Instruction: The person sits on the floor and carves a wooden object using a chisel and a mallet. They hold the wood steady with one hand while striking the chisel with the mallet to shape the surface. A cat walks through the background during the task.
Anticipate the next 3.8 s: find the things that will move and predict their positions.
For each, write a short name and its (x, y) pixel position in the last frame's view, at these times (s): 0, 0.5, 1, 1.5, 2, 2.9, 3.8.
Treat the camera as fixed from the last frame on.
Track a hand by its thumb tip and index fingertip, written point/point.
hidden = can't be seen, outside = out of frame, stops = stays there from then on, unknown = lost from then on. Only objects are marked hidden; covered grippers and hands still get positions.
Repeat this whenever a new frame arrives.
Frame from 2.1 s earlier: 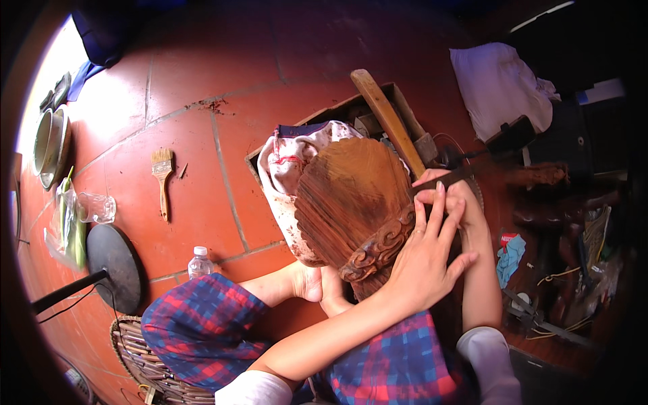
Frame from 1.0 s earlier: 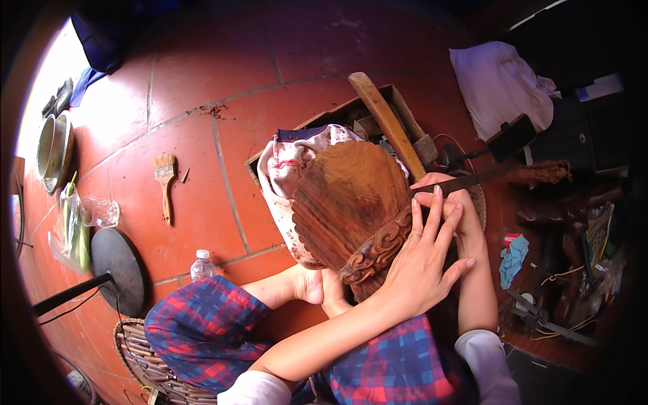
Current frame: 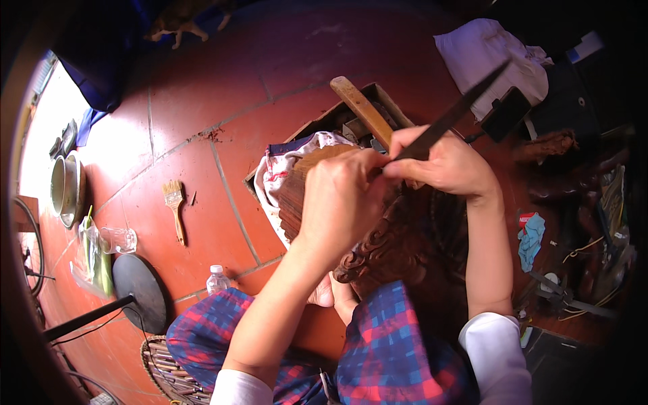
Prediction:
narrow pointed steel carving blade: (443, 122) (418, 124) (408, 117) (424, 126) (421, 111) (425, 108) (414, 111)
left hand: (389, 177)/(384, 160) (401, 177)/(385, 151) (391, 170)/(376, 144) (396, 174)/(382, 152) (390, 162)/(379, 139) (398, 169)/(379, 146) (375, 175)/(367, 137)
right hand: (389, 169)/(403, 160) (434, 100)/(409, 134) (423, 96)/(406, 134) (434, 102)/(412, 136) (434, 88)/(409, 124) (402, 95)/(413, 132) (378, 105)/(396, 141)

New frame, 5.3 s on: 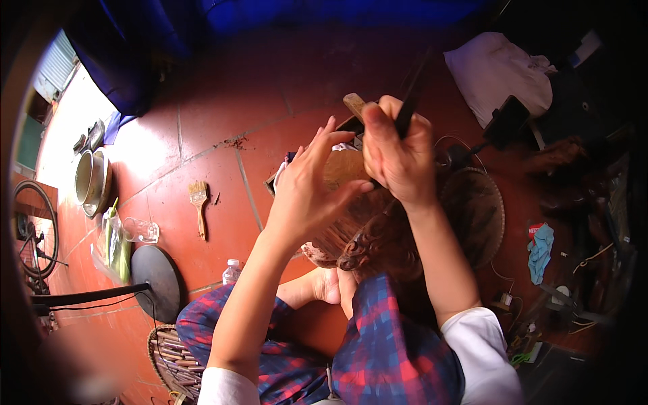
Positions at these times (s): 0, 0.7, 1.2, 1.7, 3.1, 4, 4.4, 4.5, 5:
narrow pointed steel carving blade: (403, 119) (518, 280) (480, 253) hidden hidden hidden hidden hidden hidden
wide flat steel blade with angled tip: hidden hidden hidden (455, 233) (330, 186) (347, 139) (295, 242) (301, 238) (299, 236)
left hand: (356, 186)/(339, 141) (287, 296)/(268, 283) (272, 303)/(262, 292) (284, 308)/(266, 298) (320, 245)/(328, 245) (356, 204)/(341, 198) (348, 230)/(341, 216) (355, 228)/(338, 208) (353, 226)/(327, 180)
right hand: (376, 119)/(386, 149) (526, 264)/(521, 267) (482, 244)/(485, 240) (446, 225)/(452, 234) (319, 206)/(319, 204) (350, 127)/(325, 154) (261, 261)/(278, 232) (264, 267)/(282, 231) (264, 255)/(285, 217)

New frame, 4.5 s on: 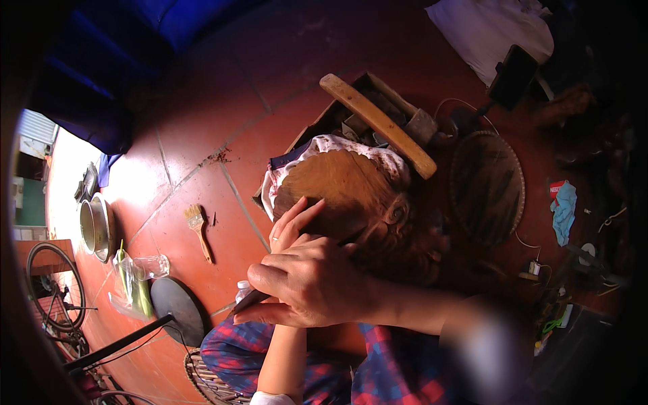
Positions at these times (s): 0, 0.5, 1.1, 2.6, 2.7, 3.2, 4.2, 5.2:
wide flat steel blade with angled tip: (283, 280) (281, 278) (294, 272) (375, 244) (397, 240) (407, 154) (390, 138) (387, 139)
left hand: (351, 246)/(327, 225) (350, 238)/(310, 193) (325, 237)/(319, 199) (413, 276)/(422, 261) (424, 293)/(446, 286) (372, 250)/(352, 235) (381, 183)/(359, 150) (387, 193)/(366, 158)
right hand: (247, 323)/(262, 276) (245, 310)/(263, 256) (266, 298)/(284, 262) (344, 243)/(334, 216) (361, 230)/(365, 210) (372, 205)/(374, 204) (387, 104)/(379, 137) (393, 102)/(385, 138)

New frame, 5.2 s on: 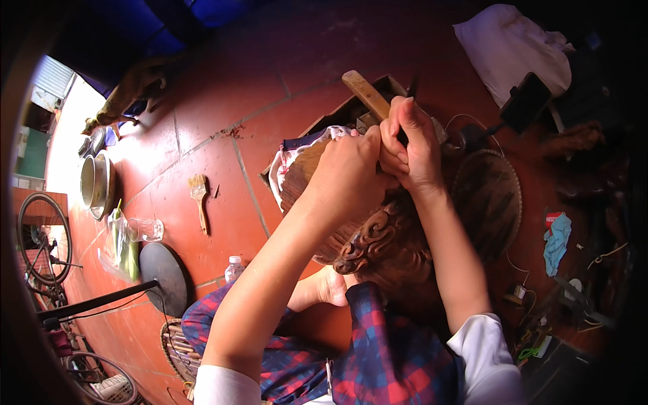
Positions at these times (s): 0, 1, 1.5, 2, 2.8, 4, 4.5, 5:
wide flat steel blade with angled tip: (403, 135) (402, 138) (399, 137) (403, 137) (411, 142) (412, 145) (418, 133) (407, 130)
left hand: (394, 187)/(379, 152) (386, 186)/(375, 153) (387, 189)/(377, 153) (386, 185)/(382, 147) (388, 186)/(383, 158) (387, 187)/(385, 145) (390, 180)/(385, 140) (389, 181)/(381, 139)
right hand: (414, 103)/(402, 134) (403, 109)/(393, 140) (408, 103)/(395, 134) (416, 105)/(400, 135) (419, 103)/(401, 134) (424, 105)/(406, 139) (435, 99)/(413, 130) (423, 95)/(403, 129)

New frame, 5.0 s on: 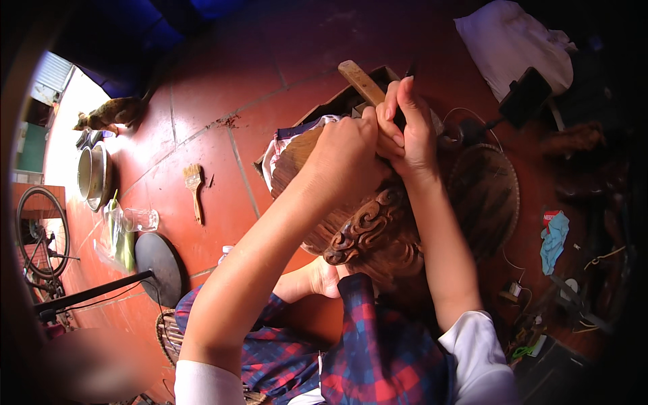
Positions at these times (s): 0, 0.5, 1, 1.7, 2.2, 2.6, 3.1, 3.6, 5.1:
wide flat steel blade with angled tip: (400, 118) (407, 134) (400, 119) (433, 131) (433, 125) (427, 123) (434, 124) (428, 128) (401, 124)
left hand: (382, 171)/(374, 128) (381, 173)/(375, 130) (376, 169)/(371, 131) outside outside outside (241, 369)/(282, 348) unknown
right hand: (417, 83)/(396, 118) (418, 89)/(398, 123) (413, 85)/(396, 120) (467, 96)/(439, 129) (460, 99)/(434, 130) (455, 94)/(432, 122) (461, 95)/(440, 119) (459, 94)/(439, 120) (404, 102)/(397, 117)

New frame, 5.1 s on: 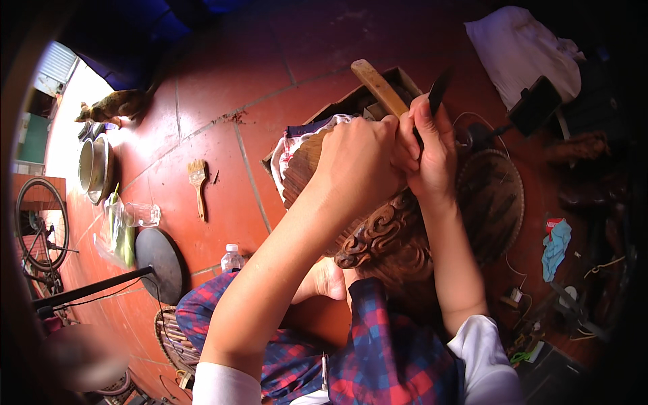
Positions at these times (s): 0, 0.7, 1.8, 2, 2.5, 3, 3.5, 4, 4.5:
wide flat steel blade with angled tip: (422, 127) (424, 132) (422, 137) (424, 148) (424, 136) (415, 136) (415, 143) (422, 141) (425, 136)
left hand: (401, 167)/(392, 151) (396, 173)/(391, 140) (395, 182)/(393, 140) (389, 178)/(390, 140) (392, 179)/(387, 137) (389, 184)/(387, 142) (385, 189)/(385, 145) (390, 186)/(393, 141) (393, 184)/(392, 151)
right hand: (427, 104)/(418, 119) (437, 106)/(419, 126) (435, 109)/(415, 130) (432, 111)/(416, 135) (445, 107)/(421, 132) (433, 111)/(412, 137) (418, 115)/(401, 141) (440, 113)/(420, 139) (453, 114)/(424, 139)

